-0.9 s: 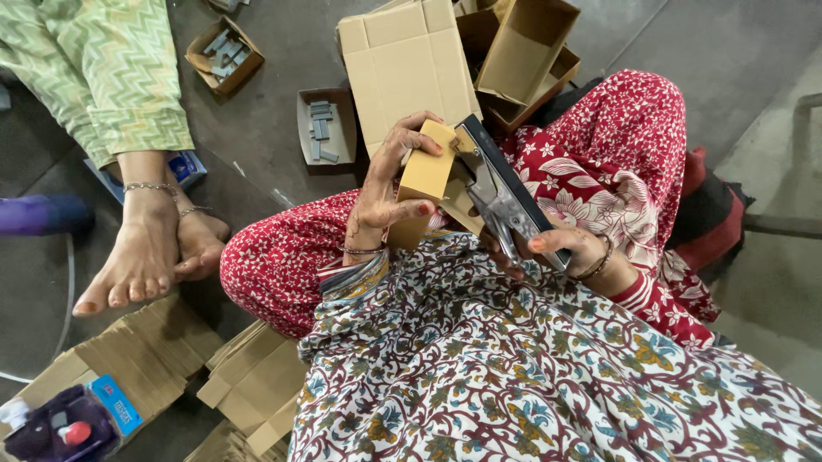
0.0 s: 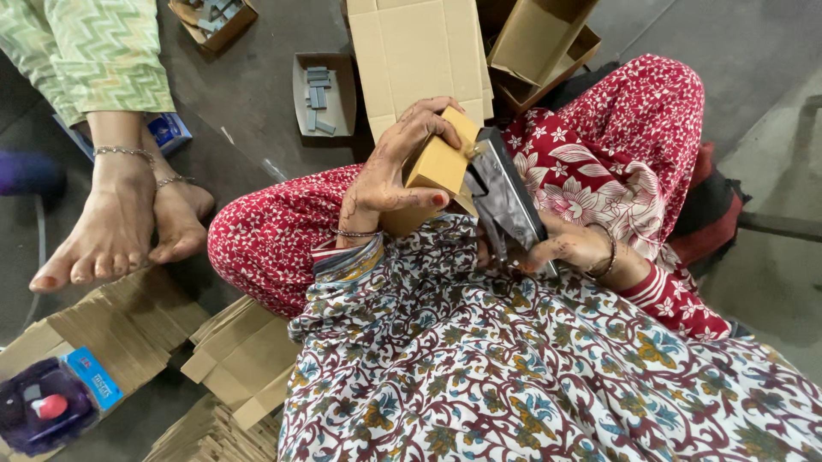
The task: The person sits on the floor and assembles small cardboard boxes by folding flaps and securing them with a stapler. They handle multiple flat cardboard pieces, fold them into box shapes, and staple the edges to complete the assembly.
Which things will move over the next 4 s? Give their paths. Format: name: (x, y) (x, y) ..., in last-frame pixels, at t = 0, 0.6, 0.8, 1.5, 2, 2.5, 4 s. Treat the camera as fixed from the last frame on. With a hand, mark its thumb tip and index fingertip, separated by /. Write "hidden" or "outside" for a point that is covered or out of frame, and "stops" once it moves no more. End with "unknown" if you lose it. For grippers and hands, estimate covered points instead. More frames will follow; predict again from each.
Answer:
small brown cardboard box: (434, 173) (447, 173) (451, 174) (431, 104) (485, 119) (471, 172) (448, 167)
metal plier stapler: (506, 199) (497, 216) (492, 216) (437, 31) (447, 50) stops
left hand: (447, 200)/(454, 141) (458, 211)/(461, 149) (460, 209)/(460, 150) (381, 174)/(312, 59) (434, 170)/(430, 85) (447, 145)/(467, 117) (393, 129)/(447, 95)
right hand: (526, 267)/(483, 237) (509, 277)/(500, 263) (499, 274)/(501, 265) (465, 96)/(487, 49) (544, 80)/(532, 68) (503, 129)/(474, 124) (463, 101)/(464, 78)

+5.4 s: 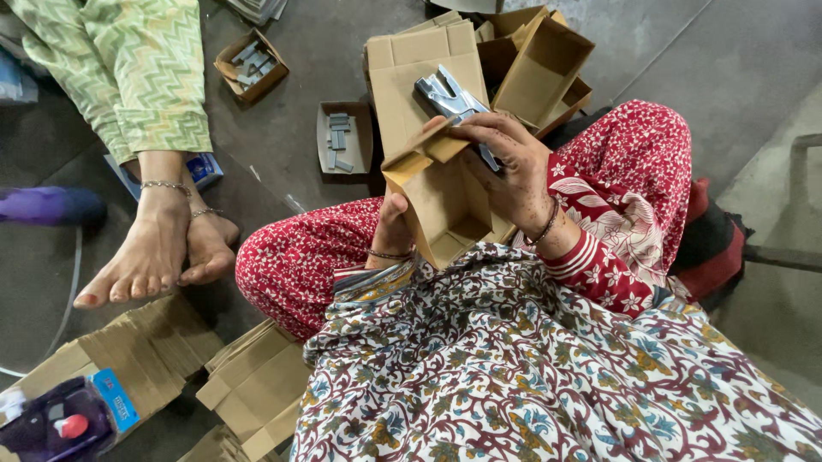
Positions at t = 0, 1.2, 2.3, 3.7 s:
small brown cardboard box: (446, 195) (430, 186) (437, 196) (447, 206)
metal plier stapler: (453, 103) (453, 103) (521, 217) (502, 241)
left hand: (399, 199)/(438, 123) (366, 168)/(420, 124) (440, 224)/(444, 154) (461, 242)/(468, 166)
right hand: (465, 154)/(457, 130) (482, 119)/(489, 93) (550, 271)/(494, 248) (534, 308)/(490, 270)

